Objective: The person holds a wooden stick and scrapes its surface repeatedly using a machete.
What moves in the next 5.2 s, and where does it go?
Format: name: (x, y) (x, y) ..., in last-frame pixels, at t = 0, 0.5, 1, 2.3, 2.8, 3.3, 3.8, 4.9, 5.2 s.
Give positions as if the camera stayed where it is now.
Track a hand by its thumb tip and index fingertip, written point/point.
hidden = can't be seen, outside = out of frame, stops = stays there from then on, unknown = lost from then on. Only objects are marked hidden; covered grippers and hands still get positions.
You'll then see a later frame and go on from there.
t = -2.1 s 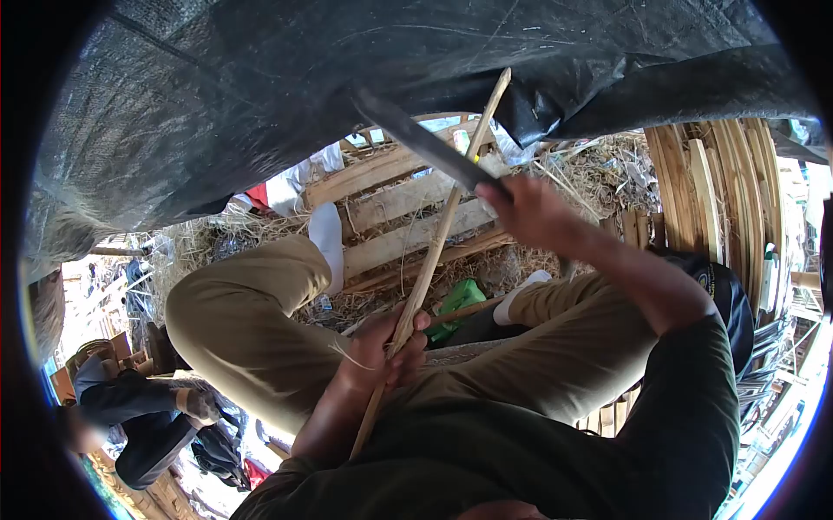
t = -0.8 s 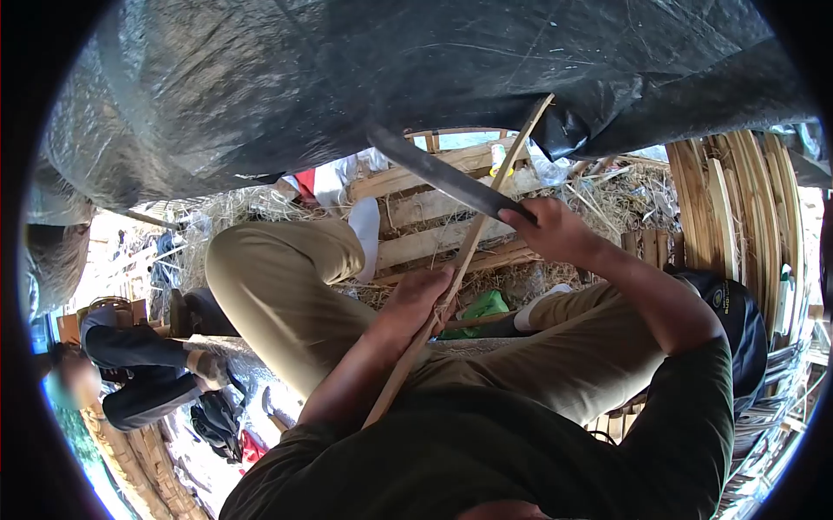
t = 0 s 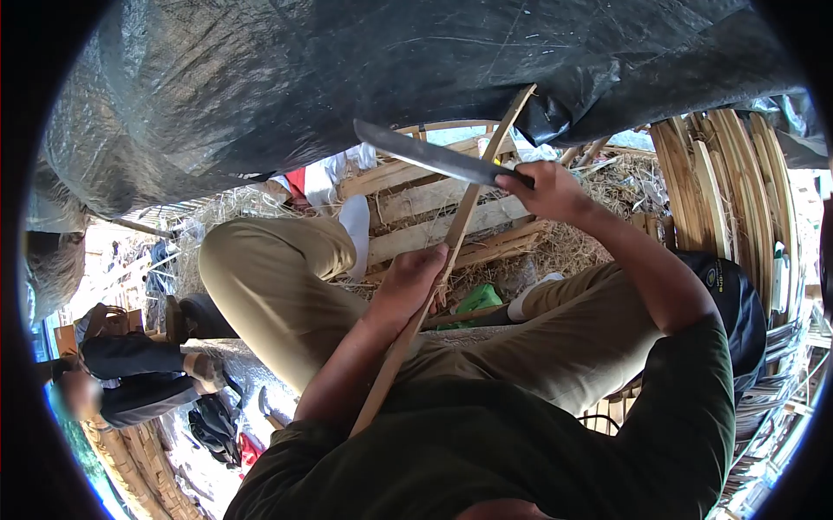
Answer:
long thin wooden stick: (448, 257) (446, 244) (446, 232) (445, 231) (444, 242) (446, 244) (447, 251) (445, 258) (441, 255)
machete with black handle: (449, 162) (471, 131) (459, 131) (412, 189) (419, 189) (427, 185) (475, 129) (447, 181) (445, 175)
left hand: (445, 246)/(447, 280) (437, 246)/(437, 281) (433, 246)/(432, 278) (429, 245)/(446, 266) (433, 248)/(448, 266) (436, 242)/(451, 264) (437, 248)/(453, 266) (438, 262)/(452, 270) (422, 247)/(452, 263)
right hand: (502, 183)/(519, 187) (511, 171)/(521, 175) (499, 153)/(517, 165) (464, 201)/(485, 208) (461, 213)/(478, 223) (473, 215)/(505, 248) (520, 181)/(531, 238) (508, 215)/(516, 205) (500, 210)/(510, 202)

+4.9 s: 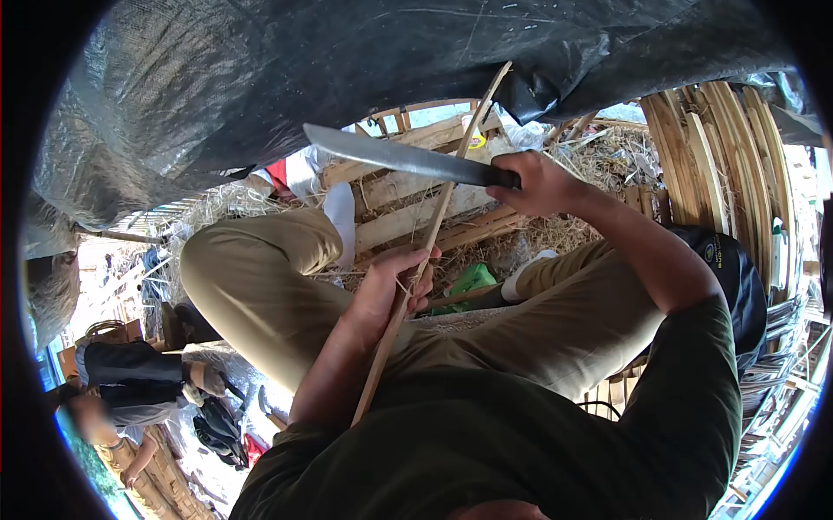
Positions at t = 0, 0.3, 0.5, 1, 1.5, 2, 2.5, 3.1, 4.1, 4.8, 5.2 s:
long thin wooden stick: (428, 244) (424, 242) (423, 241) (427, 227) (429, 227) (427, 228) (424, 239) (425, 234) (427, 208) (420, 218) (419, 226)
machete with black handle: (427, 162) (425, 156) (401, 187) (360, 232) (362, 231) (381, 223) (458, 120) (409, 182) (385, 227) (414, 172) (387, 218)
left hand: (421, 250)/(438, 256) (403, 235)/(437, 250) (392, 224)/(437, 245) (365, 211)/(431, 235) (380, 219)/(428, 250) (416, 228)/(441, 239) (417, 236)/(440, 242) (419, 237)/(428, 259) (412, 228)/(422, 249) (412, 229)/(419, 248) (410, 236)/(418, 254)
right hand: (494, 194)/(502, 183) (485, 189)/(496, 180) (451, 251)/(472, 234) (413, 300)/(439, 265) (412, 252)/(433, 263) (427, 240)/(467, 285) (523, 193)/(538, 172) (495, 199)/(501, 187) (451, 223)/(485, 227) (460, 180)/(502, 189) (440, 216)/(483, 217)

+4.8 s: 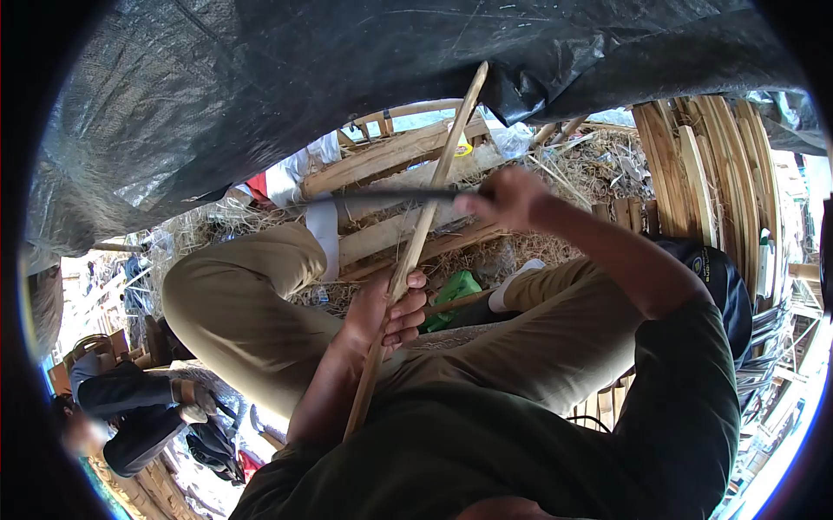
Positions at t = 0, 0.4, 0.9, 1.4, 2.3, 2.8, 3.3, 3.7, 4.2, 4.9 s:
long thin wooden stick: (413, 252) (411, 259) (406, 248) (410, 251) (408, 253) (406, 255) (407, 252) (409, 262) (436, 273) (440, 301)
machete with black handle: (404, 195) (376, 248) (396, 201) (445, 142) (445, 157) (412, 190) (436, 132) (432, 153) (454, 131) (472, 99)
left hand: (405, 263)/(414, 284) (403, 269)/(411, 289) (399, 270)/(403, 286) (399, 269)/(405, 292) (396, 266)/(406, 294) (392, 266)/(407, 291) (396, 256)/(416, 278) (414, 235)/(424, 258) (433, 267)/(438, 295) (441, 294)/(456, 313)
right hand: (453, 207)/(495, 212) (435, 249)/(476, 243) (457, 204)/(490, 209) (478, 155)/(509, 170) (469, 167)/(501, 176) (453, 194)/(488, 203) (471, 169)/(514, 191) (496, 185)/(509, 191) (522, 161)/(539, 157) (533, 148)/(554, 147)

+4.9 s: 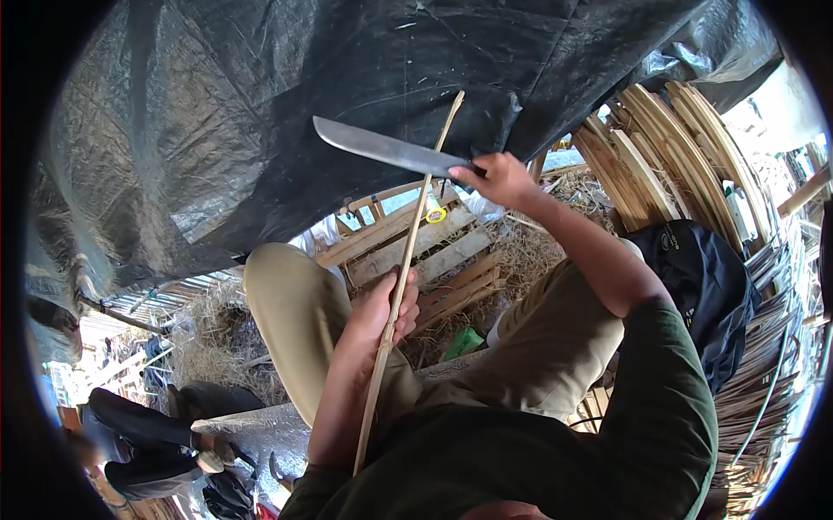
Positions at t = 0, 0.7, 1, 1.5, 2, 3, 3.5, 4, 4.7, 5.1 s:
long thin wooden stick: (402, 276) (413, 261) (416, 249) (408, 240) (409, 256) (388, 270) stops
machete with black handle: (410, 156) (391, 189) (417, 165) (397, 171) (414, 163) (374, 213) (402, 183) (376, 222) (396, 184) (391, 195)
left hand: (402, 271)/(414, 282) (404, 261)/(416, 277) (404, 256)/(415, 274) (396, 245)/(412, 263) (398, 256)/(414, 274) (389, 274)/(394, 284) (390, 271)/(395, 282) stops
right hand: (453, 175)/(478, 175) (431, 196)/(446, 193) (453, 180)/(470, 181) (437, 183)/(458, 192) (443, 176)/(460, 188) (412, 221)/(436, 225) (427, 199)/(450, 212) (413, 234)/(432, 232) (422, 212)/(443, 214) (419, 219)/(442, 223)

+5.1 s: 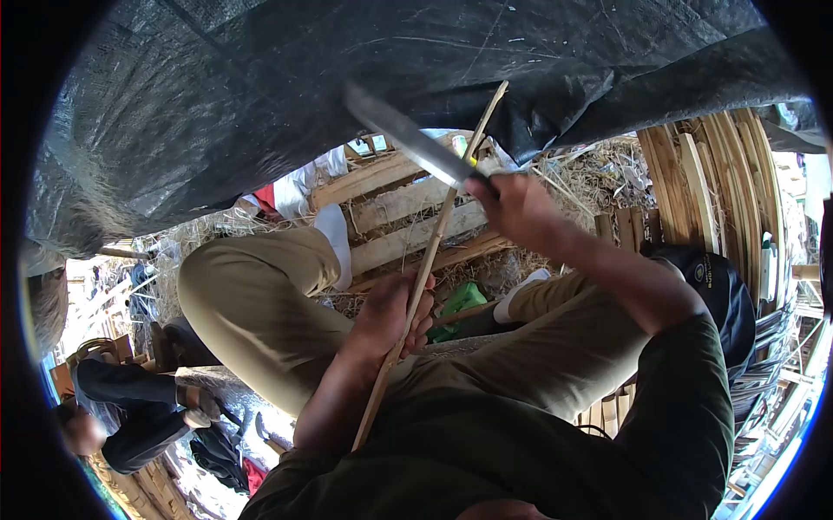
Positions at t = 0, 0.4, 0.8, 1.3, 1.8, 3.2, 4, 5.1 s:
long thin wooden stick: (424, 268) (427, 269) (425, 268) (420, 263) (419, 263) (421, 272) (439, 275) (451, 284)
machete with black handle: (429, 155) (428, 164) (445, 136) (398, 186) (393, 196) (402, 210) (413, 222) (450, 236)
left hand: (417, 276)/(433, 287) (418, 278)/(435, 285) (419, 276)/(431, 288) (416, 282)/(429, 290) (413, 281)/(425, 291) (405, 274)/(424, 291) (426, 273)/(446, 289) (454, 272)/(460, 286)
right hand: (465, 199)/(492, 205) (467, 207)/(486, 215) (486, 172)/(504, 185) (450, 218)/(468, 222) (454, 221)/(476, 221) (455, 240)/(477, 230) (459, 262)/(480, 252) (490, 267)/(518, 302)

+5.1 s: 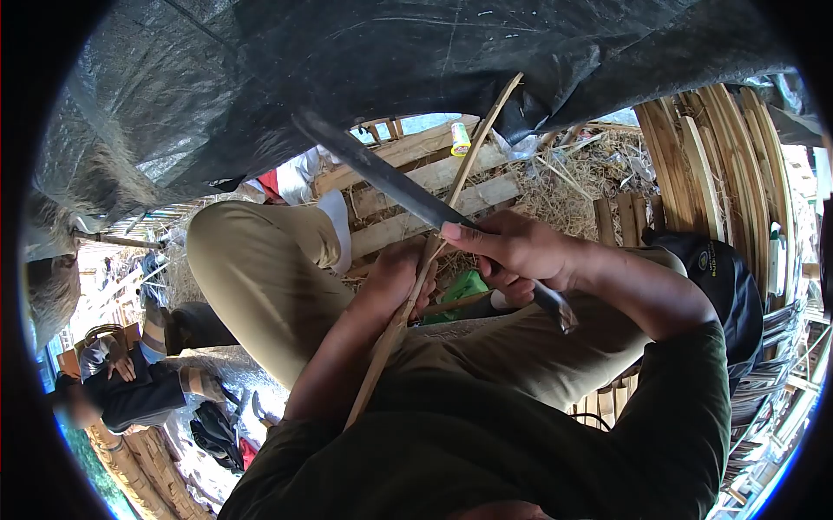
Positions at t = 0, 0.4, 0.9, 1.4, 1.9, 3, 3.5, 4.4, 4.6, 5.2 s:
long thin wooden stick: (428, 255) (418, 253) (410, 255) (402, 257) (406, 257) (408, 243) (402, 242) (399, 232) (402, 235) (403, 243)
machete with black handle: (414, 198) (421, 197) (522, 95) (477, 111) (456, 115) (441, 120) (395, 164) (396, 136) (411, 121) (421, 128)
left hand: (430, 242)/(438, 257) (417, 237)/(429, 254) (413, 244)/(420, 254) (405, 249)/(412, 257) (394, 256)/(404, 278) (398, 254)/(407, 273) (400, 251)/(408, 266) (395, 251)/(399, 263) (398, 253)/(402, 265) (396, 253)/(403, 270)
right hand: (450, 226)/(488, 268) (459, 227)/(492, 283) (536, 121)/(545, 180) (507, 169)/(522, 153) (489, 138)/(507, 146) (468, 140)/(490, 159) (446, 180)/(468, 198) (445, 161)/(468, 167) (448, 159)/(473, 176) (466, 150)/(488, 159)

